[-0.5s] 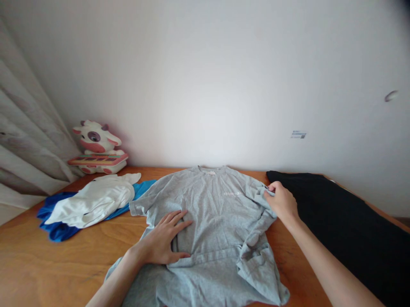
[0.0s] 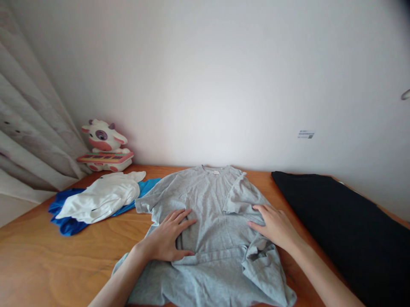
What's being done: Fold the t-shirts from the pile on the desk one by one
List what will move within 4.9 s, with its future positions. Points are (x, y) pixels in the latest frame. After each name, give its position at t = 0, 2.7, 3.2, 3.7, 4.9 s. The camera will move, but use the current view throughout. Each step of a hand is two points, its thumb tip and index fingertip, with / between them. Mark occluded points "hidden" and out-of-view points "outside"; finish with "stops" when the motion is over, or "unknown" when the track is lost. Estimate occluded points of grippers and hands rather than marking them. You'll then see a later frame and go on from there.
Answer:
left hand: (188, 257)/(196, 221) (185, 214)/(184, 212) (195, 258)/(198, 236) (183, 248)/(186, 241) (193, 207)/(197, 203)
right hand: (251, 217)/(252, 207) (271, 228)/(267, 224) (323, 296)/outside (321, 269)/(325, 282) (253, 215)/(251, 208)

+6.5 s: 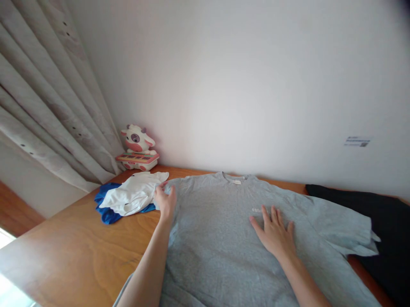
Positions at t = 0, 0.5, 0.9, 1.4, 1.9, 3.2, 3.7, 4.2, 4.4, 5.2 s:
left hand: (171, 187)/(167, 183) (168, 189)/(165, 188) (166, 189)/(166, 186) (190, 188)/(192, 190) (180, 224)/(185, 212) (193, 203)/(190, 200) (200, 185)/(205, 181) (196, 187)/(200, 185) (184, 207)/(184, 206) (194, 217)/(201, 218)
right hand: (252, 219)/(264, 207) (253, 219)/(263, 209) (255, 218)/(263, 208) (213, 207)/(217, 201) (204, 206)/(203, 199) (215, 192)/(221, 190) (213, 203)/(213, 195) (213, 201)/(216, 194) (203, 207)/(203, 203) (219, 201)/(220, 193)

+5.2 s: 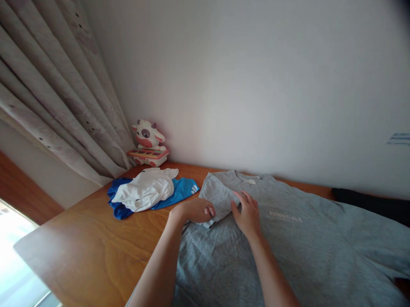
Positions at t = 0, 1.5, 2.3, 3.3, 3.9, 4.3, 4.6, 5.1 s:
gray t-shirt: (246, 244) (247, 247) (253, 240) (261, 242) (261, 244) (262, 241) (264, 241) (265, 245)
left hand: (206, 218)/(214, 219) (220, 202)/(220, 199) (226, 185)/(218, 177) (231, 202)/(232, 197) (231, 202)/(232, 196) (231, 202)/(232, 197) (265, 217)/(266, 204) (278, 200)/(281, 197)
right hand: (233, 202)/(233, 193) (233, 208)/(233, 202) (232, 207)/(232, 200) (355, 221)/(378, 221) (364, 229)/(371, 222) (312, 236)/(300, 222) (316, 230)/(311, 227) (342, 255)/(329, 241)

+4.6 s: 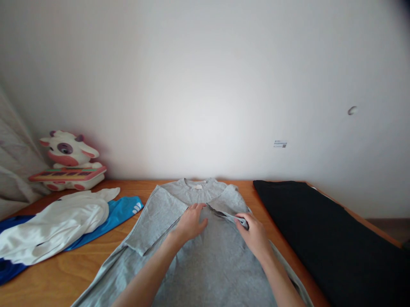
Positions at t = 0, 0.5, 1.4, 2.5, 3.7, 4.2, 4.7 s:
gray t-shirt: (202, 244) (204, 247) (208, 243) (211, 239) stops
left hand: (205, 220)/(206, 208) (214, 201)/(218, 198) (235, 188)/(229, 183) (237, 184)/(234, 182) (229, 196)/(225, 195) (223, 195)/(222, 191) (248, 202)/(239, 190)
right hand: (237, 219)/(235, 218) (253, 233)/(246, 225) (249, 223)/(248, 222) (260, 236)/(254, 235) (256, 236)/(249, 232) (250, 236)/(248, 233) (253, 233)/(250, 219)

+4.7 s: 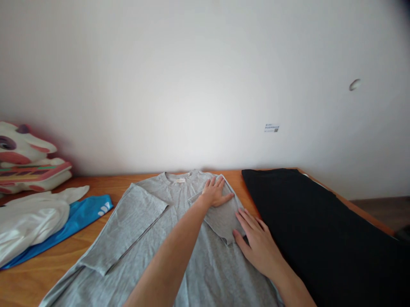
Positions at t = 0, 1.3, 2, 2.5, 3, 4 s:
gray t-shirt: (187, 240) (158, 275) stops
left hand: (233, 196)/(225, 181) (131, 252)/(134, 226) unknown
right hand: (236, 231)/(234, 214) (206, 224)/(210, 208) (204, 229)/(210, 216) stops

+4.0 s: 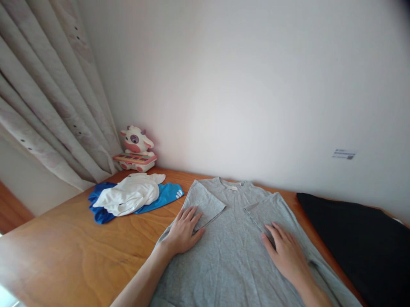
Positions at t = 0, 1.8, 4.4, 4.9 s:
gray t-shirt: (232, 247) (232, 247) (232, 247) (242, 278)
left hand: (203, 230)/(202, 215) outside/(160, 298) (143, 258)/(142, 260) (171, 234)/(163, 233)

